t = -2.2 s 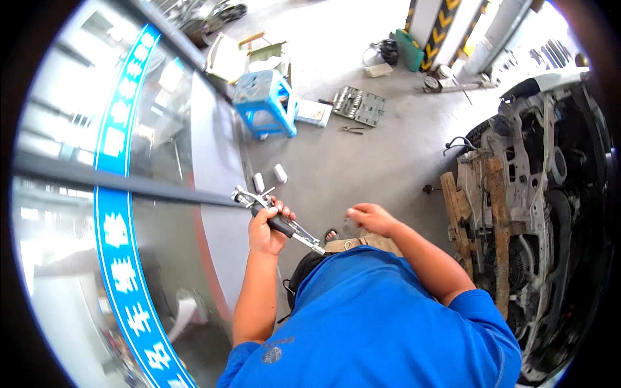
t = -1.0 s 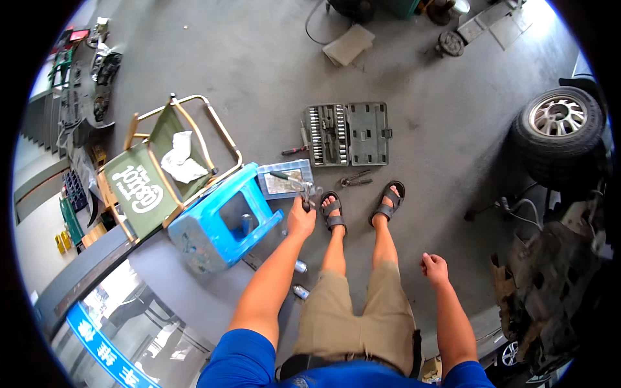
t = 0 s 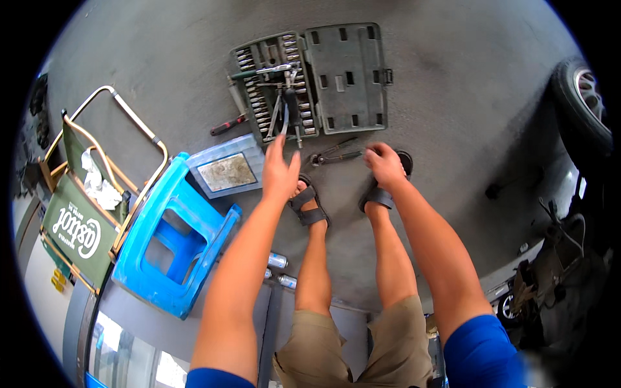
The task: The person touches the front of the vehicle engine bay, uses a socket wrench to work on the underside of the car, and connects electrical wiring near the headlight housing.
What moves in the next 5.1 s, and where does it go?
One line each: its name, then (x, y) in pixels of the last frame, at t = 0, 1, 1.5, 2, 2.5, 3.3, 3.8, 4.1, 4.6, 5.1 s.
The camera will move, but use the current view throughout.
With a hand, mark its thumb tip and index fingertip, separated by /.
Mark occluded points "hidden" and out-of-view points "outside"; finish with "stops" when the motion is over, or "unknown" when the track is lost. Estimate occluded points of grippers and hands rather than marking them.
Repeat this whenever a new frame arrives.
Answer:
left hand: (295, 156)/(281, 138) (264, 332)/(262, 322) (221, 372)/(218, 355) outside (454, 386)/(457, 378) (498, 343)/(500, 338) (487, 357)/(490, 351) (488, 336)/(488, 333) (508, 344)/(510, 339) (493, 361)/(494, 357)
right hand: (369, 153)/(368, 151) (422, 269)/(418, 270) (469, 364)/(476, 349) (357, 351)/(351, 351) (389, 364)/(382, 361) (398, 354)/(398, 350) (427, 353)/(427, 351) (452, 353)/(453, 350) (449, 351)/(448, 349) (460, 342)/(460, 340)

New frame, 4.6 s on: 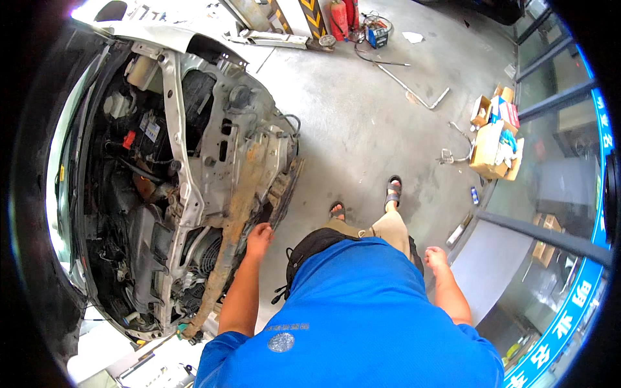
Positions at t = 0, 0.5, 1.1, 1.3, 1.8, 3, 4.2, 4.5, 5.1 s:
black wiring harness with green connector: (295, 121) (295, 121) (295, 121) (295, 121) (295, 121) (297, 138) (245, 136) (249, 134) (252, 129)
left hand: (270, 232)/(270, 227) (305, 251)/(302, 249) (338, 295)/(336, 293) (340, 299)/(337, 297) (368, 332)/(363, 331) (378, 246)/(375, 254) (265, 160)/(268, 162) (278, 156)/(282, 157) (294, 168)/(300, 169)
right hand: (427, 249)/(427, 247) (449, 181)/(447, 180) (431, 174)/(429, 174) (433, 179)/(431, 178) (404, 175)/(403, 169) (300, 131)/(302, 127) (236, 110)/(237, 114) (235, 108)/(235, 113) (230, 103)/(230, 111)

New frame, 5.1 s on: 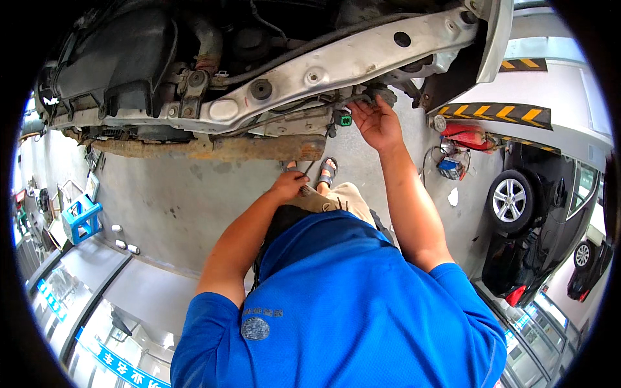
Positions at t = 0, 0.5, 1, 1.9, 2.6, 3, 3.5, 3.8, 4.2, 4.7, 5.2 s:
black wiring harness with green connector: (342, 118) (361, 143) (368, 144) (372, 161) (367, 118) (368, 120) (333, 108) (349, 99) (351, 98) (358, 96) (373, 101)
left hand: (306, 178)/(306, 181) (279, 182)/(278, 185) (296, 188)/(293, 188) (339, 175)/(347, 183) (325, 116)/(329, 112) (341, 121)/(322, 109) (302, 113)/(292, 111) (331, 86)/(312, 77) (316, 68)/(313, 75) (312, 90)/(311, 92) (294, 207)/(291, 203)
right hand: (377, 98)/(366, 96) (375, 153)/(372, 153) (370, 153)/(364, 150) (383, 139)/(374, 137) (379, 151)/(369, 147) (374, 139)/(369, 129) (341, 124)/(338, 115) (338, 113)/(342, 103) (335, 117)/(341, 108) (349, 128)/(348, 115) (358, 106)/(354, 96)

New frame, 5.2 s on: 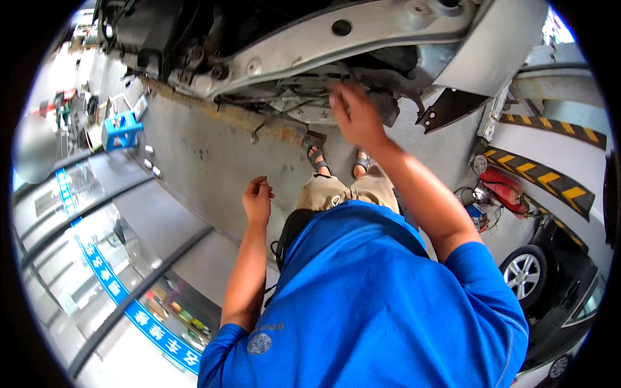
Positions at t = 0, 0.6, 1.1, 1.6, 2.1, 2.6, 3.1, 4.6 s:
black wiring harness with green connector: (315, 94) (306, 65) (283, 74) (280, 90) (280, 90) hidden hidden hidden
left hand: (266, 182)/(268, 177) (271, 248)/(272, 244) (263, 264)/(265, 261) (267, 255)/(269, 252) (239, 252)/(241, 249) (211, 248)/(214, 246) (183, 238)/(187, 236) (112, 168)/(114, 167)
right hand: (333, 101)/(334, 91) (306, 46)/(311, 29) (312, 60)/(336, 34) (382, 192)/(382, 185) (334, 170)/(341, 170) (335, 187)/(336, 184) (250, 178)/(258, 178) (144, 96)/(147, 97)

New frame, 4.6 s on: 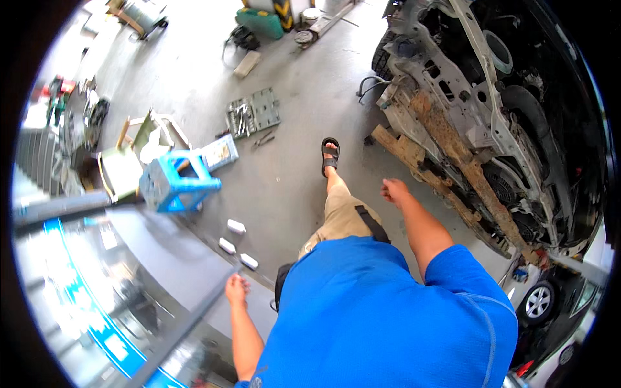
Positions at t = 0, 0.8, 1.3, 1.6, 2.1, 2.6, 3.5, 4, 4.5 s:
grey wiring harness with green connector: (369, 84) (376, 66) (372, 70) (388, 80) (416, 74) (443, 74) (452, 99) (425, 94) (443, 51)
left hand: (239, 278)/(239, 275) (252, 143)/(252, 143) (230, 105)/(231, 108) (234, 84)/(235, 87) (256, 74)/(256, 77) (286, 72)/(286, 74) (318, 37)/(317, 41) (309, 43)/(308, 47) (308, 53)/(307, 56)
right hand: (383, 181)/(382, 183) (385, 89)/(380, 93) (374, 90)/(373, 90) (397, 83)/(393, 82) (422, 86)/(414, 74) (432, 90)/(422, 77) (446, 101)/(440, 103) (401, 86)/(400, 91) (412, 68)/(411, 74)

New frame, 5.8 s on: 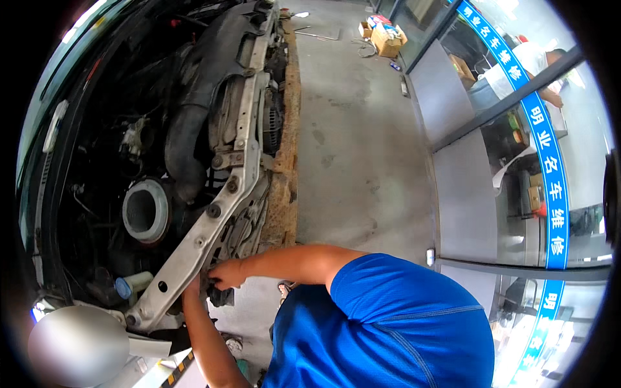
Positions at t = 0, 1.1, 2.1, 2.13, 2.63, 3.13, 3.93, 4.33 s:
left hand: (194, 264)/(188, 257) (204, 261)/(196, 255) (360, 356)/(360, 352) (364, 357)/(364, 354) (402, 343)/(401, 339) outside outside outside
right hand: (219, 286)/(217, 279) (244, 301)/(234, 291) (293, 303)/(289, 300) (294, 310)/(289, 307) (281, 359)/(280, 354) (244, 376)/(245, 373) outside outside

